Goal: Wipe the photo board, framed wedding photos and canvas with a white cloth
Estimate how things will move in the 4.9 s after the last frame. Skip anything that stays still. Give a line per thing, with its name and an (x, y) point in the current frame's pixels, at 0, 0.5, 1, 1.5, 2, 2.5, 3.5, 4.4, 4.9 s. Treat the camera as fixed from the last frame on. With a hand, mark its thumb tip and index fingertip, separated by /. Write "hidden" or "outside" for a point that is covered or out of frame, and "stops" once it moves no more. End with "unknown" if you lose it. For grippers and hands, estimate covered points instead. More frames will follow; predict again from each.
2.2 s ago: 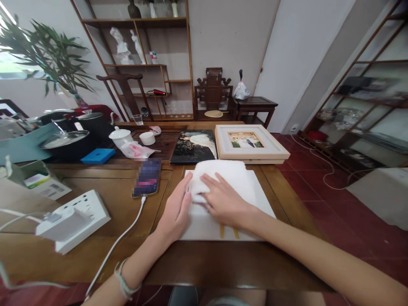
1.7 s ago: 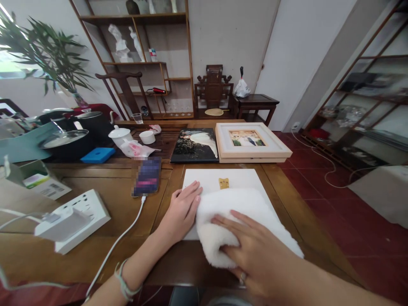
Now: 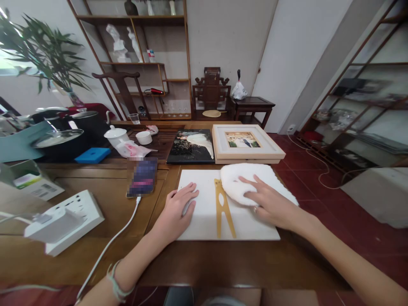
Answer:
white fluffy cloth: (254, 184) (267, 212) (253, 179) (259, 203) (247, 209) (232, 184) (228, 184) (230, 189) (222, 215)
left hand: (194, 202)/(201, 195) (194, 202)/(201, 196) (194, 201)/(201, 196) (193, 202)/(200, 196) (193, 202)/(201, 195) (193, 202)/(200, 195) (192, 202)/(201, 193) (189, 198)/(196, 182) (184, 198)/(191, 176)
right hand: (261, 206)/(240, 200) (287, 246)/(255, 240) (253, 198)/(237, 197) (256, 218)/(242, 217) (234, 242)/(228, 240) (222, 207)/(211, 200) (212, 201)/(201, 192) (215, 209)/(204, 201) (201, 263)/(195, 246)

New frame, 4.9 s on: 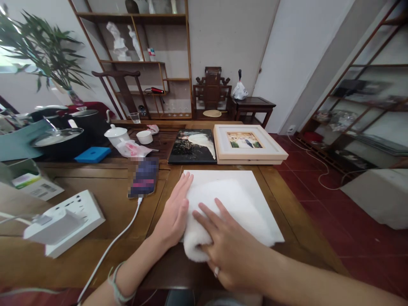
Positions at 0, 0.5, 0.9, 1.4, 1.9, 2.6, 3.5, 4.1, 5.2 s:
white fluffy cloth: (226, 217) (237, 193) (206, 179) (256, 180) (256, 180) (265, 203) (270, 218) (269, 209) (247, 233)
left hand: (188, 200)/(195, 178) (196, 203)/(205, 194) (196, 202)/(207, 198) (195, 204)/(204, 195) stops
right hand: (205, 267)/(199, 249) (227, 216)/(215, 208) (190, 183)/(186, 187) (244, 189)/(237, 187) (242, 198)/(237, 195) (254, 224)/(248, 222) (269, 248)/(261, 247) (268, 235)/(255, 236) (235, 285)/(231, 278)

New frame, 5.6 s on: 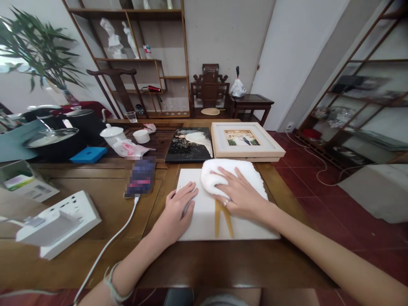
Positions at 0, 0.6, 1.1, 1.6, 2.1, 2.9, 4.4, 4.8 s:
white fluffy cloth: (233, 178) (242, 224) (212, 183) (233, 208) (215, 174) (261, 187) (268, 206) (252, 191)
right hand: (217, 198)/(210, 192) (224, 267)/(216, 256) (194, 210)/(188, 202) (219, 244)/(209, 234) (198, 185)/(193, 186) (258, 206)/(249, 205) (267, 233)/(253, 233) (248, 214)/(239, 211)

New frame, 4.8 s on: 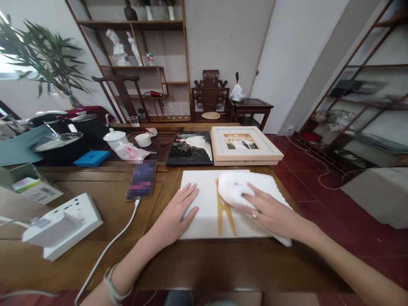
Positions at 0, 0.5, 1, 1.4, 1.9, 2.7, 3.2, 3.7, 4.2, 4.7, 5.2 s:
white fluffy cloth: (250, 194) (251, 222) (231, 179) (239, 229) (227, 181) (227, 182) (216, 176) (251, 180) (275, 232) (249, 177) (270, 231)
left hand: (196, 207)/(200, 190) (196, 207)/(200, 190) (193, 203)/(201, 190) (192, 203)/(201, 191) (189, 197)/(195, 184) (194, 203)/(199, 192) stops
right hand: (245, 216)/(237, 214) (239, 258)/(230, 253) (218, 196)/(208, 193) (222, 275)/(213, 261) (206, 195)/(199, 192) (212, 191)/(209, 192) (199, 174)/(205, 183) (239, 196)/(233, 192) (285, 273)/(270, 277) (242, 189)/(232, 185) (275, 265)/(252, 249)

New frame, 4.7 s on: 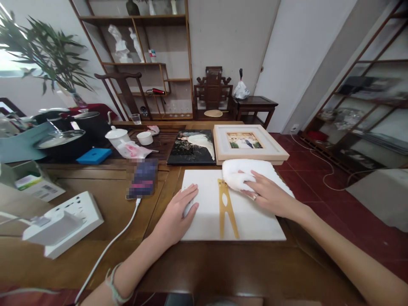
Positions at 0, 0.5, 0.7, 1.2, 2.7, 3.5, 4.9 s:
white fluffy cloth: (254, 178) (276, 236) (257, 199) (247, 205) (231, 183) (232, 196) (261, 203)
right hand: (246, 190)/(236, 186) (281, 273)/(256, 254) (248, 205)/(240, 210) (233, 234)/(219, 228) (211, 197)/(207, 191) (222, 217)/(215, 208) (259, 226)/(247, 228)

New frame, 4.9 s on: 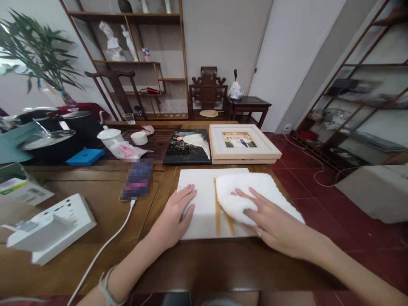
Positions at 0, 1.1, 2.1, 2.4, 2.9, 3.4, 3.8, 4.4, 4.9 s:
white fluffy cloth: (255, 200) (274, 234) (256, 201) (263, 216) (235, 182) (237, 201) (231, 188) (230, 186) (213, 202)
left hand: (193, 205)/(199, 193) (193, 205)/(198, 193) (193, 205)/(198, 193) (192, 205)/(198, 193) (193, 206)/(200, 194) (193, 206)/(199, 194) (192, 206)/(200, 194) (193, 205)/(199, 193) (179, 196)/(185, 176)
right hand: (253, 223)/(242, 225) (286, 274)/(258, 268) (253, 224)/(245, 217) (257, 235)/(248, 228) (225, 204)/(213, 200) (233, 226)/(214, 217) (224, 213)/(209, 207) (216, 201)/(206, 193) (194, 244)/(188, 232)

